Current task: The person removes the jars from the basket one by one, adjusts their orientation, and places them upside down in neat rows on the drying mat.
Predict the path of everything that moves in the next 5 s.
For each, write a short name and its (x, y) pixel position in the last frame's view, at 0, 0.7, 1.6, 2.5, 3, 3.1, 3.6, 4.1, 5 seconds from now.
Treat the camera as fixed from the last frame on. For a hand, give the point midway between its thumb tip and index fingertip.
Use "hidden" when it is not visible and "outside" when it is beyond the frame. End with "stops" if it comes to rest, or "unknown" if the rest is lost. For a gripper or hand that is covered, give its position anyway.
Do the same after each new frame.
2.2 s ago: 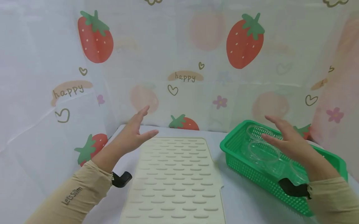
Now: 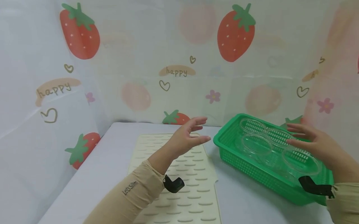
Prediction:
clear plastic jar: (295, 169) (295, 169) (295, 169) (291, 169) (287, 168) (285, 167) (280, 166) (278, 165) (277, 165)
left hand: (205, 127) (227, 137) (223, 140) (217, 143) (216, 145) stops
right hand: (277, 131) (290, 139) (292, 148) (288, 157) (283, 156) (281, 156) (274, 154) stops

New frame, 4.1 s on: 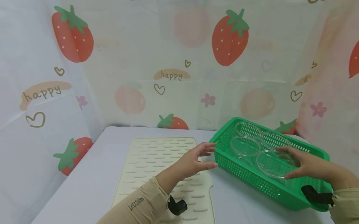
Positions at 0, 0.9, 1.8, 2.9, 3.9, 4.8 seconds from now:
clear plastic jar: (274, 170) (273, 170) (273, 169) (277, 163) (279, 145) (230, 131)
left hand: (212, 151) (212, 152) (213, 153) (212, 152) (208, 150) (193, 144)
right hand: (270, 157) (269, 157) (267, 157) (272, 150) (277, 134) (235, 125)

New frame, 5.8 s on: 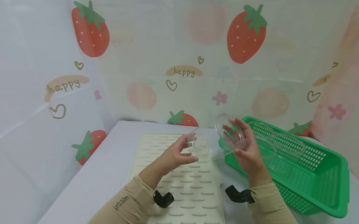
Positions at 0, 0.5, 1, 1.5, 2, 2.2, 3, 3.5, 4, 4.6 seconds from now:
clear plastic jar: (217, 138) (213, 140) (209, 137) (206, 138) (205, 140) (205, 140) (202, 148) (196, 154) (196, 153) (199, 149)
left hand: (194, 143) (193, 143) (189, 136) (185, 132) (185, 132) (184, 132) (187, 138) (190, 142) (188, 137) (188, 140)
right hand: (229, 132) (227, 133) (225, 133) (218, 137) (217, 138) (220, 138) (208, 139) (200, 149) (202, 149) (203, 146)

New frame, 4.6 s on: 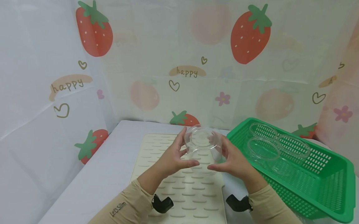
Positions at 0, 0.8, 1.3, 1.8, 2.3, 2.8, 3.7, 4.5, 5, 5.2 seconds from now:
clear plastic jar: (201, 149) (199, 150) (194, 146) (187, 137) (174, 131) (163, 130) (161, 135) stops
left hand: (190, 141) (192, 145) (187, 142) (172, 136) (158, 130) (154, 130) (151, 130) (154, 132) stops
right hand: (205, 147) (201, 147) (196, 144) (189, 137) (175, 130) (165, 129) (164, 134) (167, 132) (177, 123) (179, 120)

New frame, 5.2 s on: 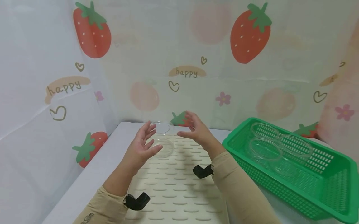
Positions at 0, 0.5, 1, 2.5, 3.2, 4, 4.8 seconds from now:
left hand: (156, 132) (160, 129) (171, 126) unknown
right hand: (179, 121) (190, 116) (220, 112) (270, 131) (266, 137) (266, 140) (260, 140)

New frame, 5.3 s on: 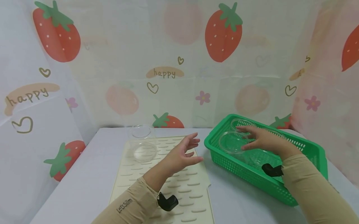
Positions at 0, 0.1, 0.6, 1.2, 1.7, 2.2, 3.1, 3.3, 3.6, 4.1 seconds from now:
clear plastic jar: (234, 149) (234, 149) (232, 148) (231, 148) (228, 148) (227, 147) (227, 140) (228, 137) (230, 132) (231, 128)
right hand: (232, 136) (231, 136) (230, 136) (229, 138) (226, 138) (224, 138) (225, 132) (226, 131) (229, 126) (231, 122)

